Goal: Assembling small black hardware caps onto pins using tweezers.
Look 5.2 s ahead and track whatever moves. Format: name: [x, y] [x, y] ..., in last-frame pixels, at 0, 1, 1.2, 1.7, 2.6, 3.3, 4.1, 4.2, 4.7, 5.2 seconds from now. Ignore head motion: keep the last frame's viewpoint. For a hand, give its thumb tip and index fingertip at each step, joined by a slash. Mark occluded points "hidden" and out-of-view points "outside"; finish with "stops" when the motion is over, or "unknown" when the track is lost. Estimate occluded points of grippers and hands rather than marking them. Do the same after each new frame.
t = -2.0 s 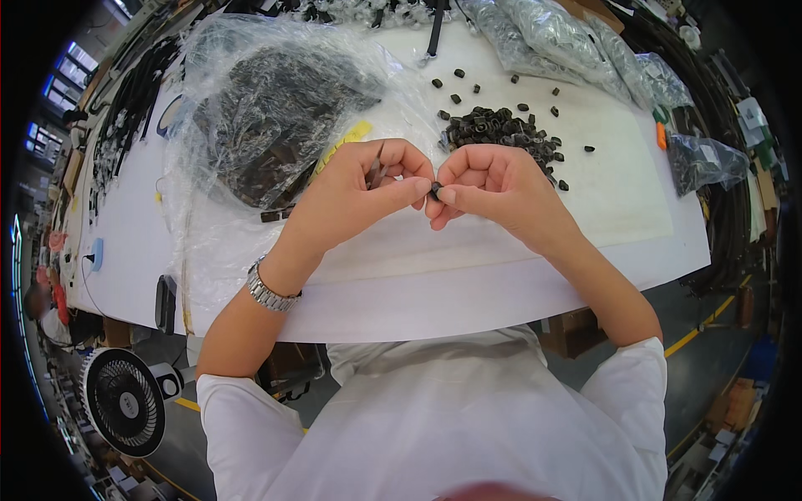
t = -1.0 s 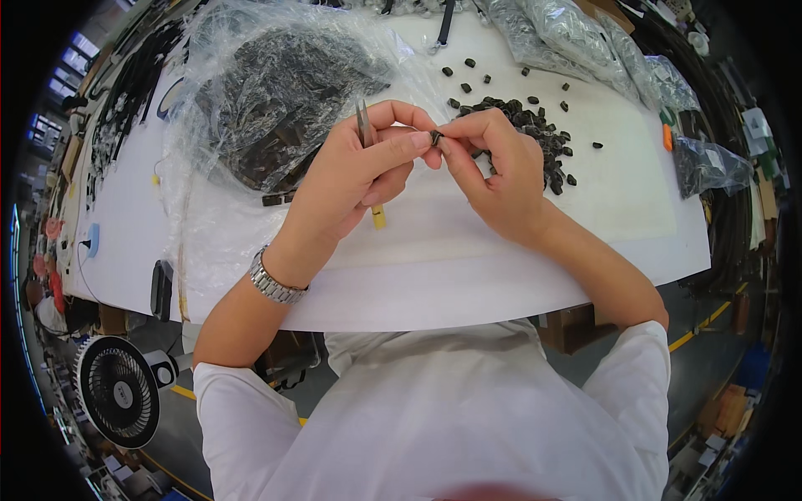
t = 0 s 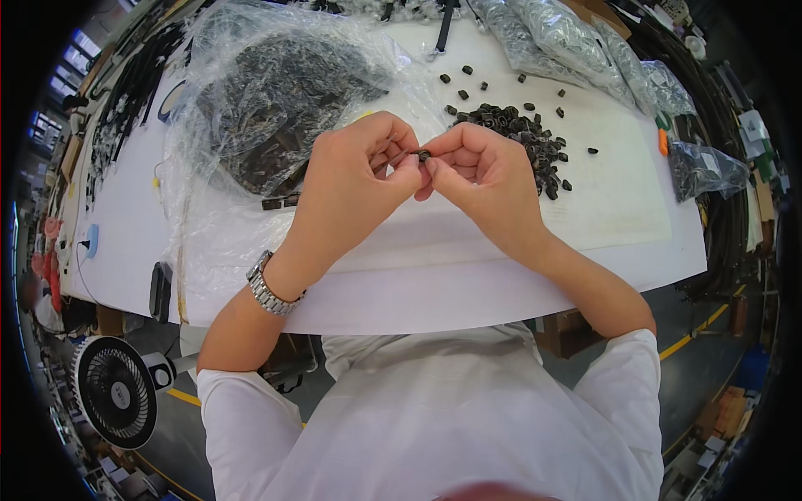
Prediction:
metal tweezers with yellow end: [383, 163] [420, 171] [421, 170] [422, 171] [432, 160] [436, 158] [438, 156] [436, 155] [436, 150] [434, 156]
small black loop cap: [424, 157] [452, 140] [452, 141] [449, 145] [449, 143] [454, 136] [456, 138] [453, 141] [445, 151] [444, 152]
left hand: [410, 157]/[409, 151] [431, 179]/[431, 180] [432, 179]/[426, 187] [428, 181]/[416, 182] [432, 184]/[422, 168] [429, 187]/[424, 159] [428, 188]/[421, 167] [427, 188]/[419, 169] [425, 189]/[422, 165] [415, 187]/[419, 161]
right hand: [429, 164]/[425, 160] [454, 153]/[464, 143] [455, 154]/[466, 143] [453, 156]/[463, 148] [452, 158]/[458, 147] [458, 150]/[464, 144] [461, 150]/[465, 144] [458, 153]/[462, 147] [450, 165]/[456, 151] [441, 166]/[453, 136]

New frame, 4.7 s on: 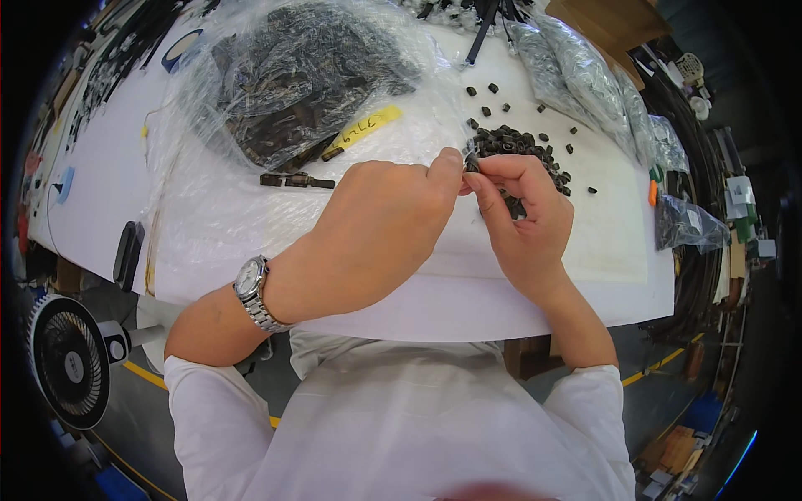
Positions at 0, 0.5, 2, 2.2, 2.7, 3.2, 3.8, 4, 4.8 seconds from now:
metal tweezers with yellow end: [464, 160] [463, 167] [453, 198] [452, 204] [444, 193] [405, 191] [434, 208] [428, 222] [420, 201]
small black loop cap: [472, 164] [472, 165] [478, 191] [475, 199] [473, 187] [472, 186] [457, 192] [457, 183] [454, 182]
left hand: [445, 197]/[446, 172] [437, 193]/[448, 168] [453, 202]/[445, 224] [451, 208]/[440, 232] [447, 207]/[438, 219] [430, 203]/[428, 195] [434, 201]/[449, 185] [434, 194]/[449, 183] [443, 186]/[449, 173]
right hand: [474, 178]/[483, 166] [466, 178]/[485, 151] [493, 193]/[467, 182] [488, 195]/[466, 189] [491, 194]/[473, 185] [487, 194]/[475, 186] [470, 204]/[463, 190] [472, 191]/[467, 181] [471, 193]/[464, 185]

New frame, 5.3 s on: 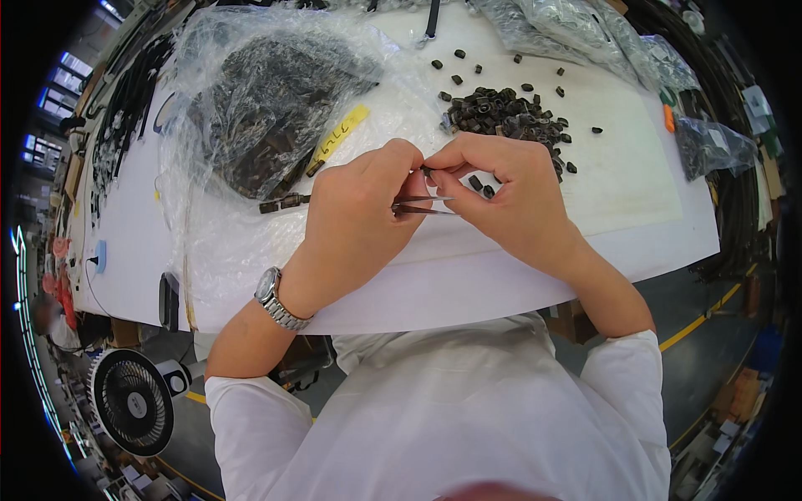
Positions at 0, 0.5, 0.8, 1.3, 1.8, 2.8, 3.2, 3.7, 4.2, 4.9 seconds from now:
metal tweezers with yellow end: [406, 205] [366, 168] [395, 202] [370, 191] [375, 197] [361, 173] [372, 196] [366, 172] [375, 173] [287, 113]
small black loop cap: [426, 170] [424, 179] [424, 169] [424, 173] [427, 165] [423, 175] [428, 168] [428, 165] [434, 152] hidden
left hand: [413, 173]/[416, 164] [407, 184]/[405, 181] [407, 178]/[408, 173] [408, 173]/[411, 165] [408, 169]/[407, 161] [414, 167]/[412, 174] [414, 170]/[414, 170] [415, 163]/[416, 171] [423, 162]/[428, 165] [360, 89]/[366, 66]
right hand: [444, 180]/[440, 168] [442, 174]/[433, 171] [438, 174]/[429, 172] [439, 176]/[432, 172] [446, 169]/[436, 167] [438, 183]/[433, 172] [442, 171]/[428, 167] [443, 165]/[433, 162] [441, 163]/[432, 161] [462, 157]/[453, 139]

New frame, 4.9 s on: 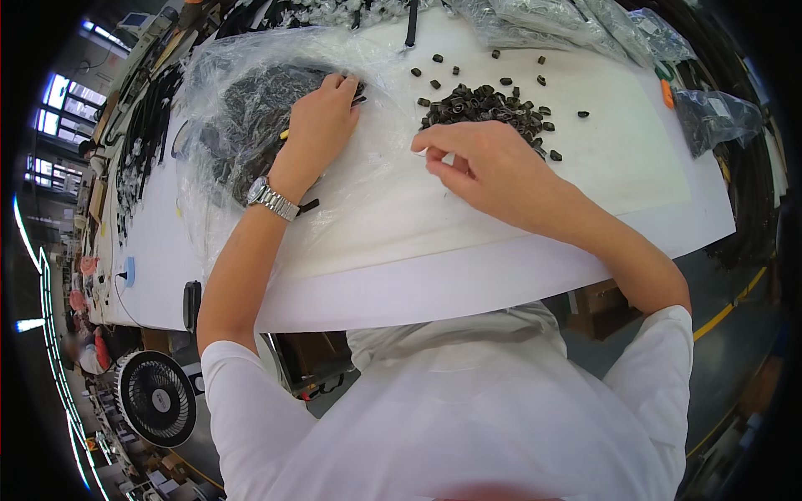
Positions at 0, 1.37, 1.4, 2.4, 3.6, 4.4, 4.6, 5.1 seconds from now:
metal tweezers with yellow end: [288, 133] [333, 152] [333, 153] [365, 180] [371, 182] [373, 193] [370, 192] [335, 176]
small black loop cap: hidden [391, 138] [391, 137] [397, 165] [393, 164] [387, 159] [390, 158] [400, 187]
left hand: [353, 104]/[356, 82] [377, 137]/[390, 130] [377, 138]/[386, 131] [390, 176]/[393, 172] [394, 169]/[379, 172] [378, 163]/[370, 164] [384, 163]/[375, 163] [395, 193]/[390, 182]
right hand: [441, 158]/[433, 142] [406, 143]/[393, 158] [407, 141]/[393, 158] [406, 169]/[410, 177] [396, 158]/[403, 169] [395, 148]/[388, 156] [397, 155]/[390, 160] [406, 189]/[412, 187]

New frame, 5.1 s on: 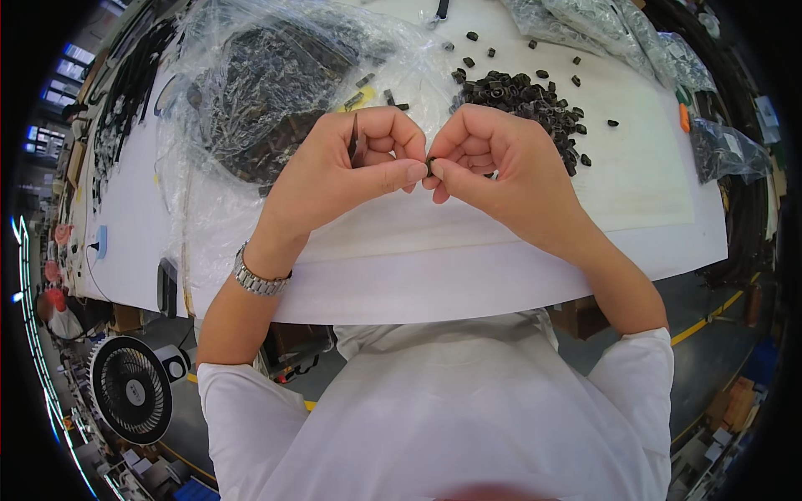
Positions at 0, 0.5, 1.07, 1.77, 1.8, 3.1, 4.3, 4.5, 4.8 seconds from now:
metal tweezers with yellow end: [353, 145] [397, 166] [363, 144] [386, 164] [386, 167] [412, 140] [415, 141] [414, 152] [401, 185]
small black loop cap: [430, 167] [429, 140] [433, 127] [422, 132] [423, 133] [445, 118] [430, 138] [425, 150] [421, 180]
left hand: [423, 173]/[418, 160] [422, 146]/[418, 149] [422, 131]/[437, 126] [413, 143]/[406, 124] [412, 144]/[407, 125] [419, 154]/[414, 129] [403, 155]/[391, 156] [400, 161]/[391, 163] [396, 190]/[384, 205]
right hand: [438, 170]/[444, 169] [434, 151]/[445, 144] [437, 130]/[438, 126] [432, 149]/[432, 139] [432, 149]/[432, 139] [449, 135]/[455, 129] [437, 151]/[428, 124] [444, 163]/[423, 128] [441, 185]/[411, 157]

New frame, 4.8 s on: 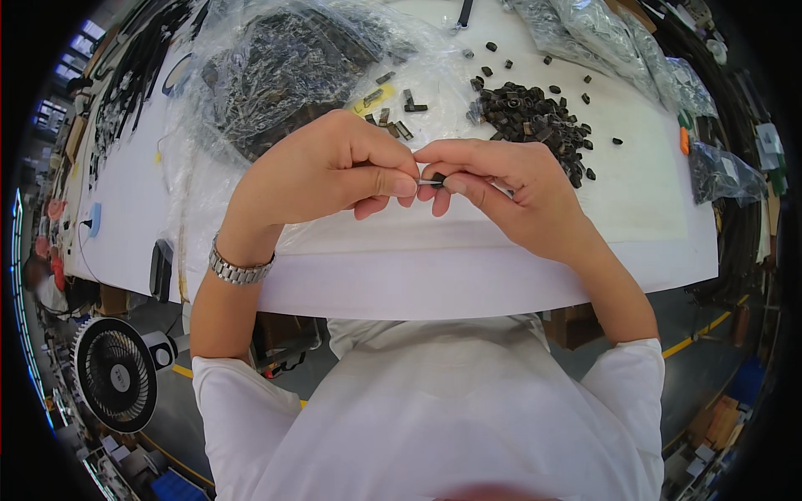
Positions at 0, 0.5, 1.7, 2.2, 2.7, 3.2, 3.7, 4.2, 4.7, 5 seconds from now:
metal tweezers with yellow end: [421, 183] [442, 146] [388, 99] hidden hidden hidden hidden hidden [275, 120] [290, 126]
small black loop cap: [439, 180] [458, 143] hidden [498, 138] stops
large clear plastic bag of dark pieces: [288, 83] [288, 83] [288, 83] [288, 83] [301, 73] [274, 50] [276, 59] [252, 55] [260, 54] [260, 54]
left hand: [416, 187]/[401, 201] [440, 141]/[429, 179] [398, 103]/[403, 86] [371, 74]/[375, 64] [238, 38]/[231, 47] outside/[180, 2] unknown
right hand: [458, 187]/[432, 156] [472, 152]/[455, 142] [458, 160]/[446, 145] [506, 135]/[503, 125] [364, 152]/[341, 119] [316, 139]/[295, 106] [360, 148]/[345, 120] [354, 71]/[330, 30] [439, 153]/[414, 124] [451, 179]/[431, 160]

